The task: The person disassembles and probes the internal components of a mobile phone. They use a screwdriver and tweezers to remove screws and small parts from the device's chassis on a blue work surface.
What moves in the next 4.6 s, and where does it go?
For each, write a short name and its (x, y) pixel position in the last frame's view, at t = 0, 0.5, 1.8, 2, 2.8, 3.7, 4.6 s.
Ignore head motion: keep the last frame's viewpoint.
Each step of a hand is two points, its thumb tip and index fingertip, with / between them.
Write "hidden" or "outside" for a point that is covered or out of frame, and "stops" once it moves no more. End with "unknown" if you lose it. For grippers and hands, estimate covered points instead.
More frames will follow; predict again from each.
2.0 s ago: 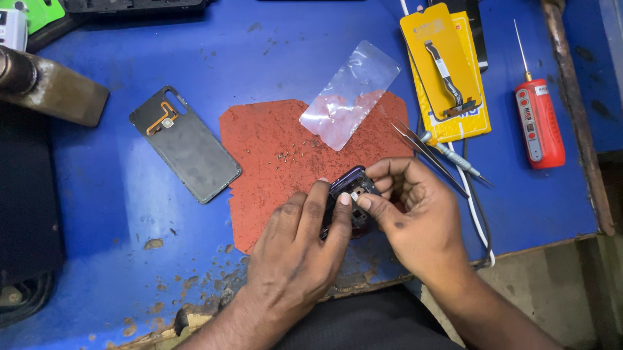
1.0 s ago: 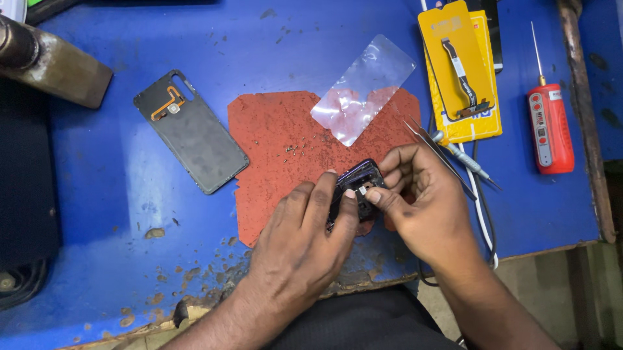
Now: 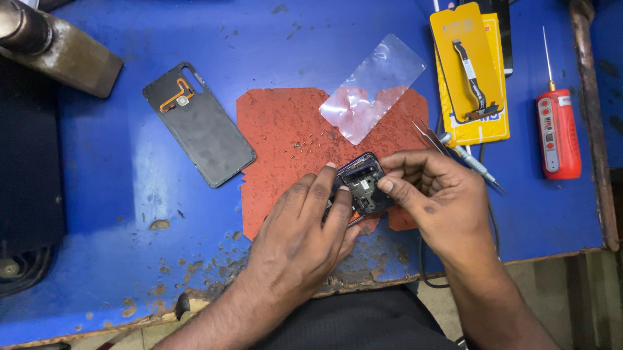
opened smartphone body: (336, 197) (334, 199) (334, 210) (335, 209) (324, 212) stops
black motherboard cover plate: (365, 188) (365, 188) (372, 176) (372, 177) (360, 207) (357, 207) (355, 209)
left hand: (355, 233)/(341, 187) (351, 233)/(342, 186) (342, 236)/(334, 172) (347, 237)/(334, 175) (361, 250)/(360, 165) (363, 249)/(366, 167) (363, 251)/(364, 168)
right hand: (385, 182)/(386, 162) (403, 202)/(375, 178) (395, 176)/(385, 161) (394, 181)/(385, 167) (390, 213)/(377, 202) (399, 231)/(367, 199) (370, 232)/(361, 202)

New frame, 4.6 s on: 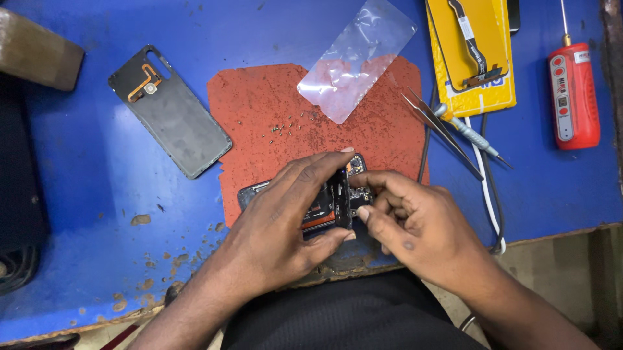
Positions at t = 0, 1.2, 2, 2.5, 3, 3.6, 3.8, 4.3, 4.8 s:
right hand: (364, 218)/(355, 185) (357, 193)/(368, 179) (361, 195)/(367, 180) (358, 195)/(369, 185) (356, 188)/(367, 171) (365, 194)/(371, 180) (365, 195)/(372, 181) (361, 199)/(366, 174) (365, 193)/(375, 172)

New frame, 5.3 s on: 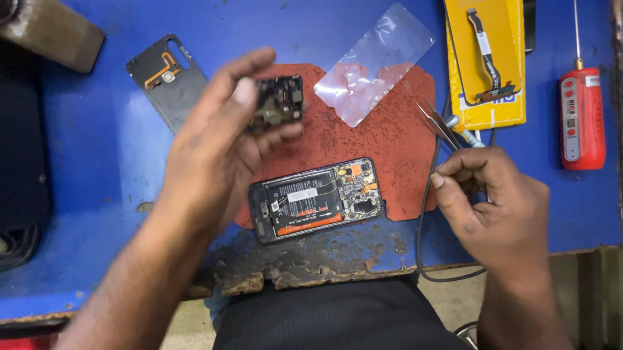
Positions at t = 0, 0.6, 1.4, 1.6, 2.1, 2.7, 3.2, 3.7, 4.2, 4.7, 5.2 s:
black motherboard cover plate: (273, 102) (295, 72) (281, 73) stops
left hand: (248, 90)/(271, 59) (299, 82)/(294, 34) (292, 217)/(293, 194) (302, 227)/(300, 198) (344, 231)/(351, 185) (343, 241)/(363, 186) (339, 229)/(354, 196) (340, 232)/(361, 193) (339, 231)/(360, 197) (344, 236)/(364, 195) (312, 231)/(334, 191)
right hand: (440, 174)/(453, 168) (420, 184)/(424, 182) (423, 174)/(425, 169) (403, 189)/(396, 177) (399, 186)/(393, 176) (391, 192)/(387, 178) (391, 193)/(387, 180) (389, 194)/(383, 181) (391, 194)/(385, 181) (391, 194)/(384, 182) (400, 195)/(389, 180)

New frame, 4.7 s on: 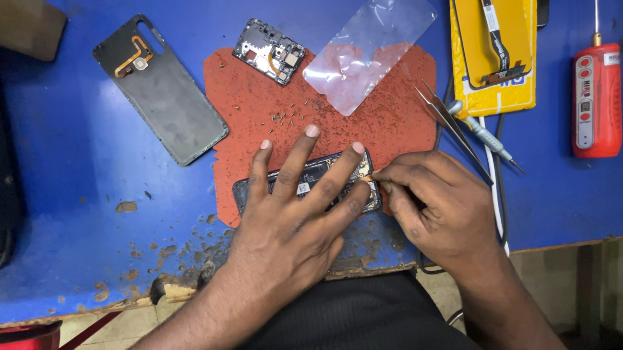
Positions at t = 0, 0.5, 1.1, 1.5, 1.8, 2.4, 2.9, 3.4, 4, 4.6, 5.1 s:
opened smartphone body: (308, 192) (309, 192) (297, 193) (295, 197) (297, 199) (329, 186) (307, 222) (302, 201) stops
metal tweezers: (454, 133) (454, 133) (454, 133) (454, 133) (454, 133) (454, 133) (454, 133) (460, 130) (513, 194) (464, 236) (462, 232)
left hand: (341, 229)/(362, 187) (307, 226)/(330, 184) (281, 233)/(277, 182) (286, 244)/(276, 179) (286, 247)/(274, 180) (327, 246)/(264, 202) (305, 257)/(303, 183) (317, 239)/(294, 174) (326, 232)/(313, 174) (326, 232)/(317, 175) (325, 237)/(320, 176)
right hand: (391, 184)/(383, 172) (400, 185)/(389, 170) (382, 201)/(363, 179) (386, 191)/(377, 178) (390, 192)/(384, 179) (360, 218)/(343, 195) (316, 200)/(312, 191) (460, 145)/(472, 137) (487, 206)/(472, 191) (410, 227)/(428, 217) (395, 222)/(418, 211)

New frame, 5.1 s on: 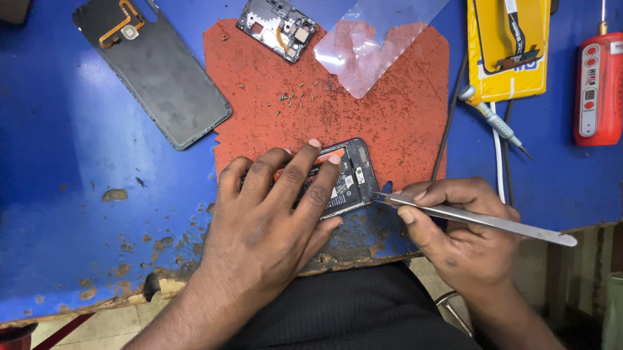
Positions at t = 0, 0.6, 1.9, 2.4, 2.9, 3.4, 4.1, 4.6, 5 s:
metal tweezers: (474, 219) (470, 226) (476, 221) (404, 272) (472, 248) (459, 247) (396, 273) (466, 246) (398, 233)
left hand: (333, 225)/(331, 161) (332, 224)/(330, 162) (336, 224)/(333, 161) (334, 220)/(330, 157) (339, 224)/(336, 158) (348, 219)/(330, 160) (347, 219)/(329, 164) (340, 223)/(330, 170) (339, 229)/(326, 166)
right hand: (405, 209)/(429, 197) (401, 222)/(412, 214) (409, 220)/(414, 206) (374, 243)/(383, 235) (416, 223)/(439, 212) (399, 217)/(423, 210) (369, 229)/(379, 228) (409, 201)/(431, 194) (345, 190)/(364, 174)

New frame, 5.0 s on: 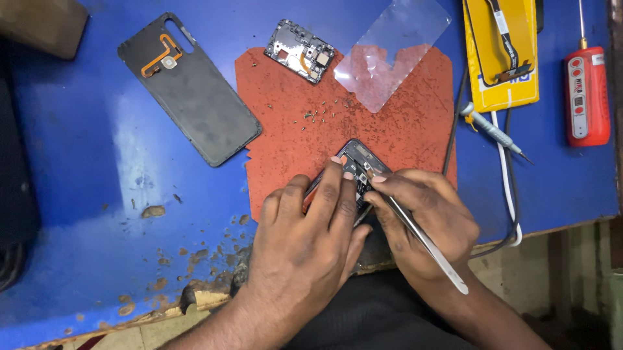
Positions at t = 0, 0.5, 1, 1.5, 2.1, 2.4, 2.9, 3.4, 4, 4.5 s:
opened smartphone body: (332, 197) (334, 197) (335, 198) (338, 200) (339, 197) (339, 198) (309, 203) (299, 202) stops
metal tweezers: (418, 230) (388, 236) (401, 230) (401, 224) (385, 227) (384, 228) (516, 155) (445, 139) (432, 128) (441, 132)
left hand: (361, 233)/(347, 174) (357, 233)/(347, 181) (358, 237)/(347, 180) (360, 238)/(346, 182) (359, 235)/(344, 184) (358, 234)/(344, 181) (303, 237)/(325, 187) (362, 249)/(354, 176) (360, 249)/(358, 174) (359, 248)/(352, 166)
right hand: (364, 196)/(383, 179) (368, 204)/(363, 179) (370, 193)/(369, 176) (362, 190)/(363, 173) (368, 201)/(359, 171) (370, 203)/(361, 173) (465, 157)/(473, 142) (406, 173)/(405, 159) (404, 167)/(399, 153) (399, 175)/(399, 159)

